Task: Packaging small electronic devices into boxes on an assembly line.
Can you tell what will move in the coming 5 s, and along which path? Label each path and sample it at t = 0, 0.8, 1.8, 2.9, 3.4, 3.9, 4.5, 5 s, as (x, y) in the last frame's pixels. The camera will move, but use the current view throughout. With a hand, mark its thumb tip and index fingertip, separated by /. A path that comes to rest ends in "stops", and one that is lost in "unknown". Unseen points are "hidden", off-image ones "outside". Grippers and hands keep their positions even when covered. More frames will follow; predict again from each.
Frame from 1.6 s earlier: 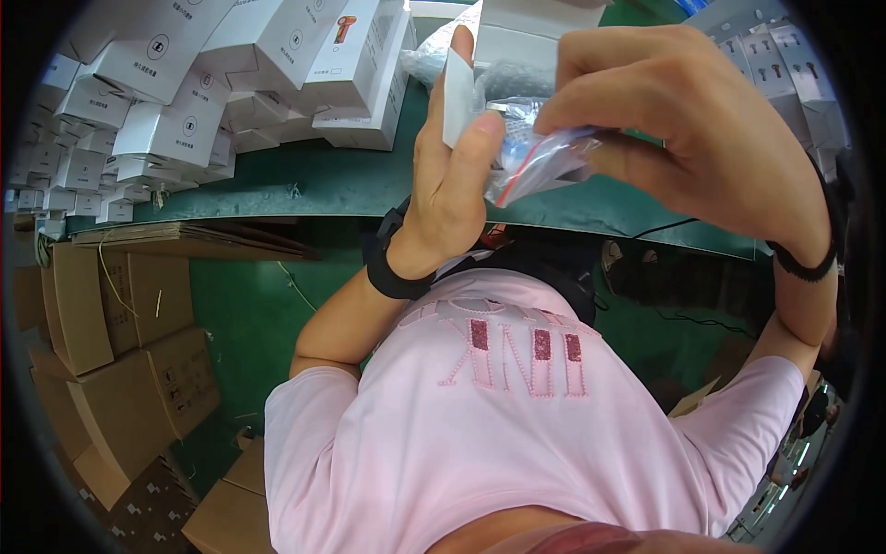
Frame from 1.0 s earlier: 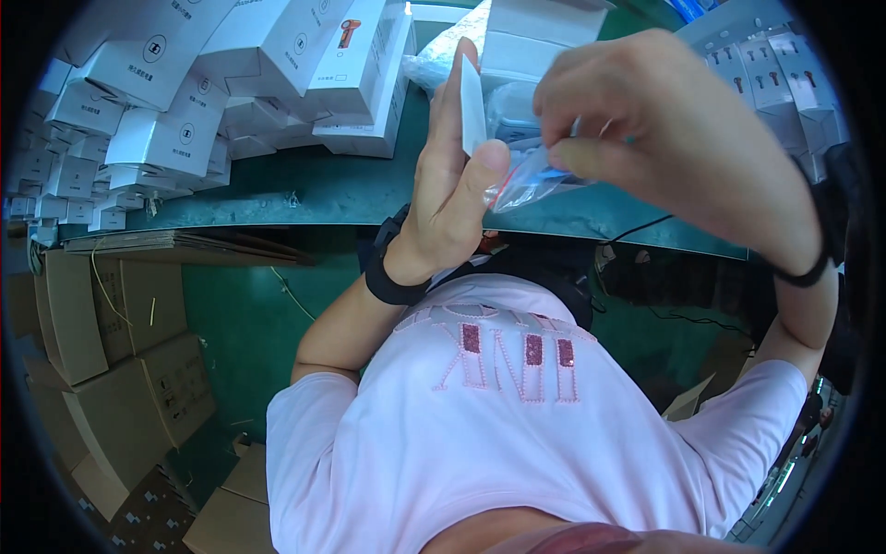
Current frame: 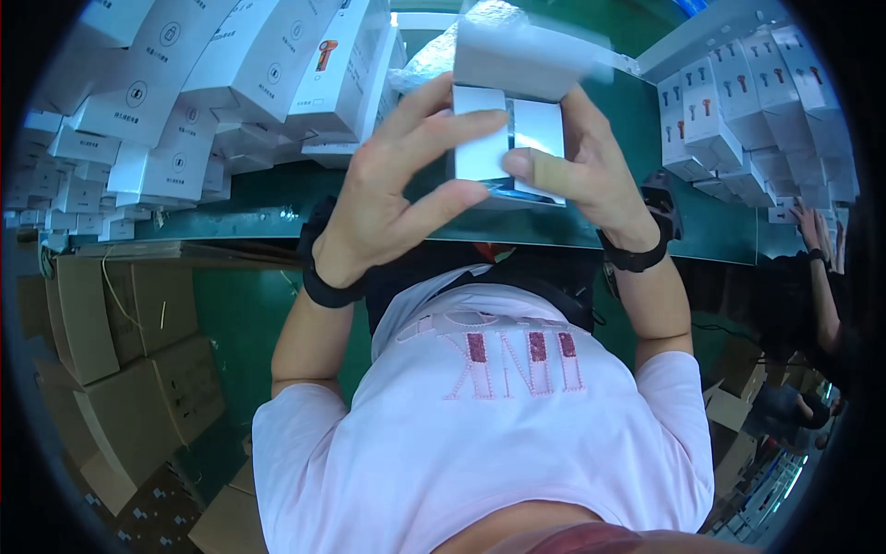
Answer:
white product box: (508, 136) (539, 135) hidden hidden hidden hidden hidden hidden
bubble-wrapped handheld fan: (440, 53) (440, 53) (669, 162) outside outside outside stops
white product box: hidden hidden hidden hidden outside outside outside (433, 54)
bubble-wrapped handheld fan: hidden hidden hidden hidden hidden hidden (657, 1) (734, 50)
left hand: (484, 208)/(487, 126) (518, 203)/(513, 119) (621, 219)/(607, 144) (556, 149)/(494, 29) (578, 179)/(620, 110) (579, 256)/(637, 165) (591, 236)/(642, 148) (565, 251)/(620, 189)
right hand: (531, 166)/(514, 48) (535, 211)/(545, 128) (749, 240)/(780, 191) outside outside outside outside (699, 27)/(721, 20)

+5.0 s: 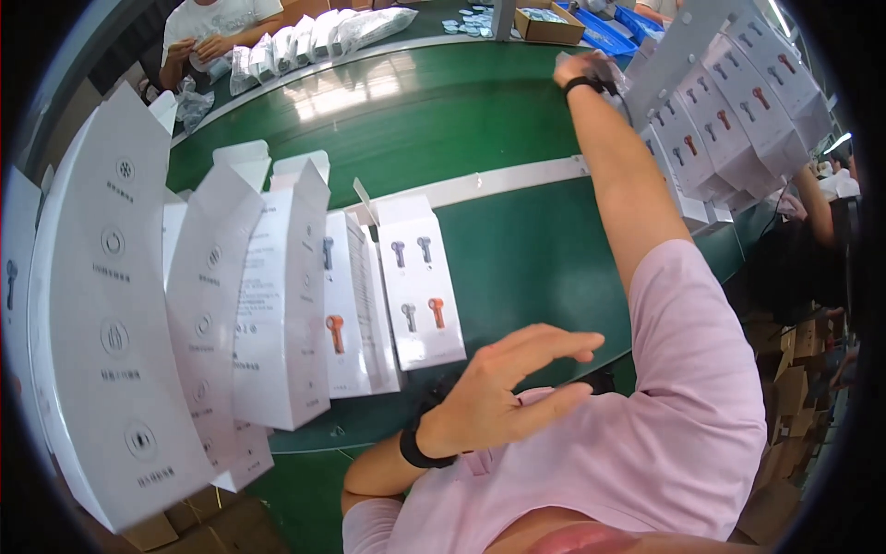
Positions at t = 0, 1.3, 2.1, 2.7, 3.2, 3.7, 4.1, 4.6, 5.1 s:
bubble-wrapped handheld fan: (604, 69) (555, 233) (576, 227) (566, 245) (563, 238) (420, 69) (347, 35) (371, 46) (371, 46)
bubble-wrapped handheld fan: hidden (501, 90) (501, 90) (501, 90) (501, 90) (501, 90) (501, 90) (501, 90) (468, 102)
left hand: (578, 389)/(596, 329) (491, 313)/(400, 263) (433, 297)/(497, 267) (474, 316)/(399, 305) (467, 319)/(377, 303) (565, 381)/(528, 279) (555, 375)/(561, 324) (555, 381)/(569, 324) (502, 274)/(438, 216)
right hand: (570, 71)/(583, 51) (589, 236)/(600, 169) (570, 212)/(572, 138) (556, 237)/(570, 167) (581, 251)/(571, 146) (433, 73)/(430, 91) (338, 57)/(341, 59) (366, 94)/(379, 51) (474, 98)/(484, 93)

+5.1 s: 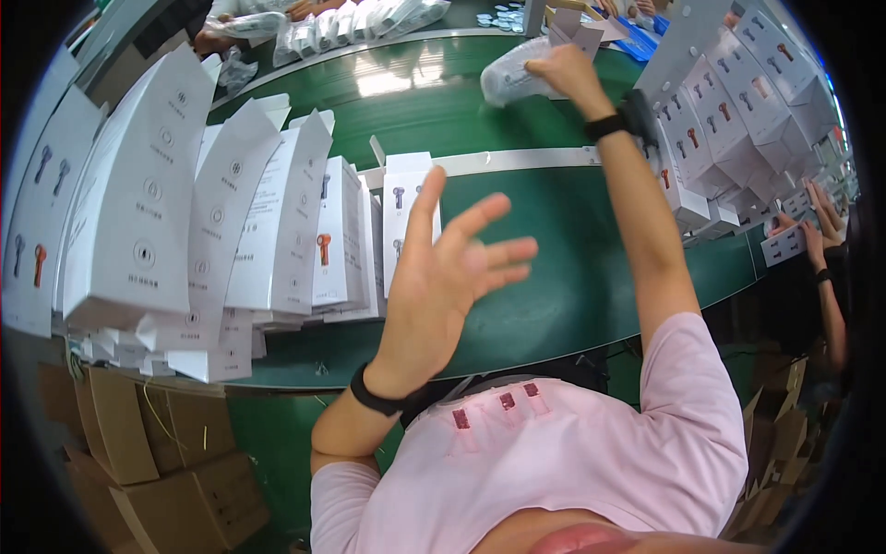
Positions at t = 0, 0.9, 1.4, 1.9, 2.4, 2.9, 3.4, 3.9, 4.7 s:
bubble-wrapped handheld fan: (518, 73) (450, 216) (470, 269) (394, 132) (352, 23) hidden hidden hidden hidden
bubble-wrapped handheld fan: hidden (411, 133) (411, 133) (411, 133) (411, 133) (382, 139) (474, 219) (471, 212) (471, 212)
white product box: (579, 39) (579, 39) (579, 39) (579, 39) (579, 39) (579, 39) (579, 39) (425, 63) (378, 236)
left hand: (462, 241)/(438, 177) (421, 302)/(365, 233) (468, 316)/(388, 347) (467, 304)/(300, 218) (482, 324)/(488, 274) (496, 347)/(512, 306) (469, 308)/(459, 250) (521, 334)/(519, 258) (558, 375)/(586, 331)
right hand: (523, 70)/(536, 67) (551, 215)/(512, 186) (525, 247)/(521, 168) (422, 79)/(409, 85) (339, 44)/(339, 37) (377, 156)/(371, 134) (454, 179)/(473, 161) (463, 10)/outside (579, 56)/(590, 39)

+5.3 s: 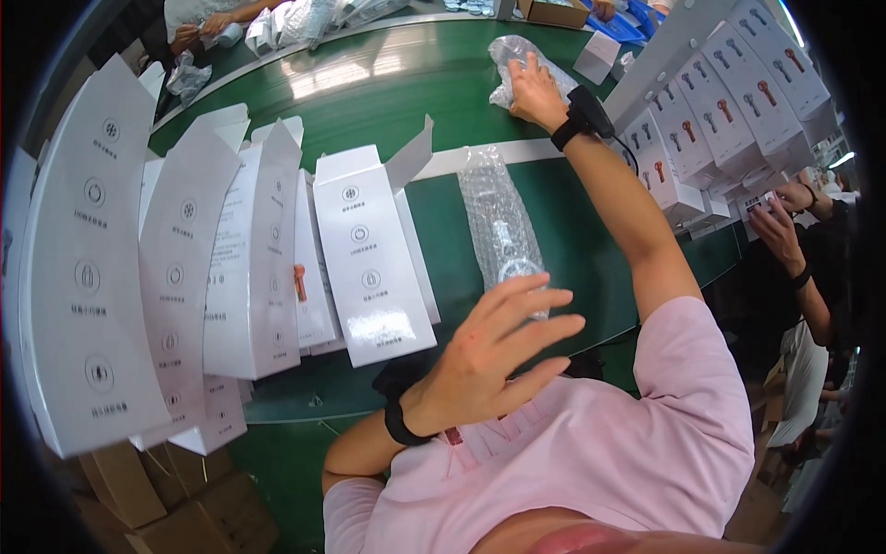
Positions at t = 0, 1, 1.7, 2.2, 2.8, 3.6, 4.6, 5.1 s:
bubble-wrapped handheld fan: (515, 69) (581, 243) (557, 232) (514, 303) (535, 331) (515, 366) (663, 303) (313, 24)
bubble-wrapped handheld fan: (556, 76) (556, 76) (556, 76) (486, 61) (681, 274) (709, 278) (608, 345) (352, 64)
left hand: (554, 366)/(575, 326) (562, 315)/(541, 245) (557, 320)/(537, 264) (555, 356)/(550, 273) (513, 345)/(529, 238) (573, 298)/(512, 251) (616, 418)/(544, 257) outside/(438, 512)
right hand: (515, 98)/(517, 68) (645, 257)/(665, 199) (626, 63)/(629, 43) (500, 61)/(507, 45) (670, 257)/(729, 210) (648, 315)/(662, 290) (608, 235)/(575, 201) (350, 19)/(344, 28)

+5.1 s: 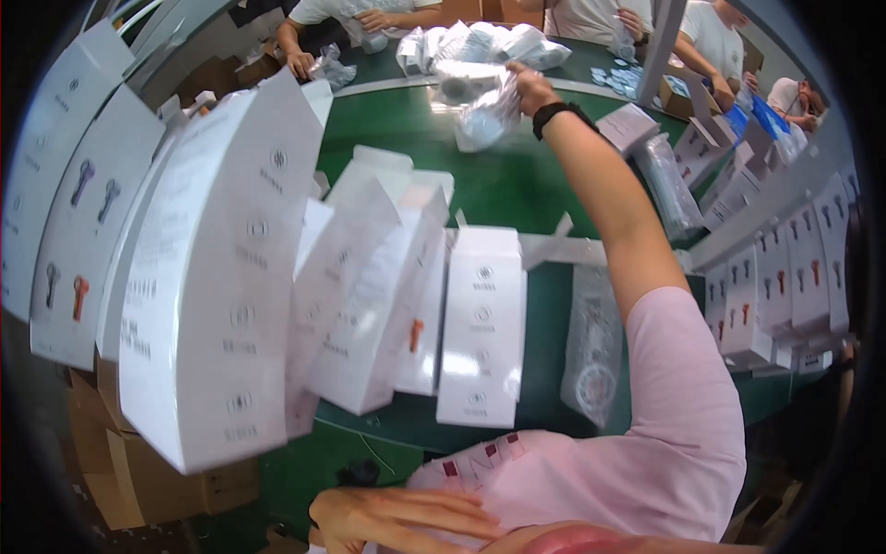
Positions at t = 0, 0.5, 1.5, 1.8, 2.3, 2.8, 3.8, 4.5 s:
bubble-wrapped handheld fan: (468, 83) (404, 98) stops
bubble-wrapped handheld fan: (487, 118) (418, 122) (419, 61) (419, 61) (419, 61) (419, 61) hidden hidden
white product box: (626, 130) (626, 130) (626, 130) (557, 140) (560, 127) (675, 220) (806, 358) (810, 384)
white product box: (696, 150) (696, 150) (696, 150) (696, 150) (696, 150) (696, 150) (696, 150) (589, 143)
white product box: hidden hidden hidden hidden (736, 217) (736, 217) (736, 217) (673, 191)
left hand: outside outside/(473, 502) outside/(467, 536) outside outside outside/(572, 553) (573, 38)/(533, 52) (602, 121)/(568, 122)
right hand: (490, 71)/(483, 78) (452, 73)/(453, 83) (449, 92)/(438, 69) (582, 164)/(542, 115) (567, 143)/(540, 119) (658, 265)/(629, 265) (779, 372)/(785, 347) (670, 173)/(680, 152)

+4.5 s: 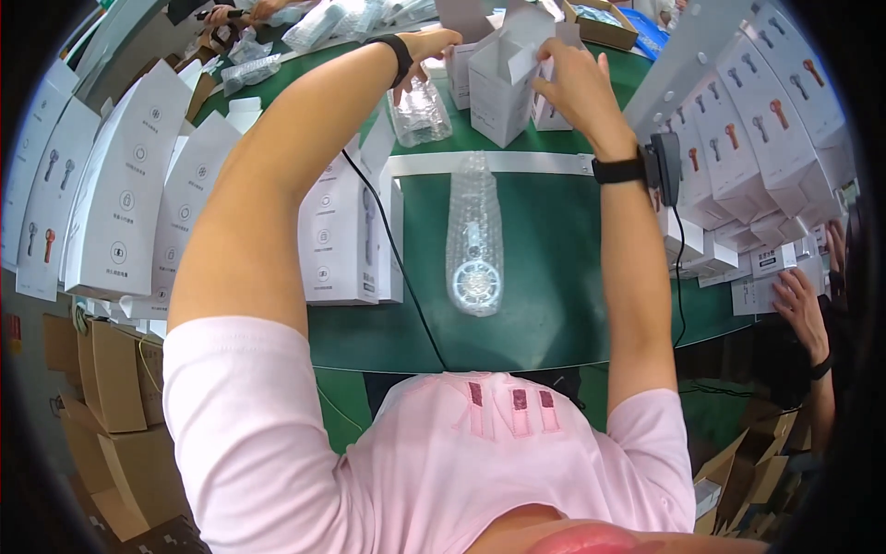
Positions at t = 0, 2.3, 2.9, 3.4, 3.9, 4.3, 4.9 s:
bubble-wrapped handheld fan: (418, 111) (418, 111) (368, 65) (544, 147) (492, 252) stops
bubble-wrapped handheld fan: hidden (580, 89) (580, 89) (580, 89) (580, 89) (501, 86) (472, 333)
right hand: (541, 70)/(551, 50) (301, 51)/(317, 42) (367, 54)/(370, 60) (554, 137)/(558, 94) (557, 99)/(564, 70) (537, 78)/(544, 47) (586, 376)/(623, 283)

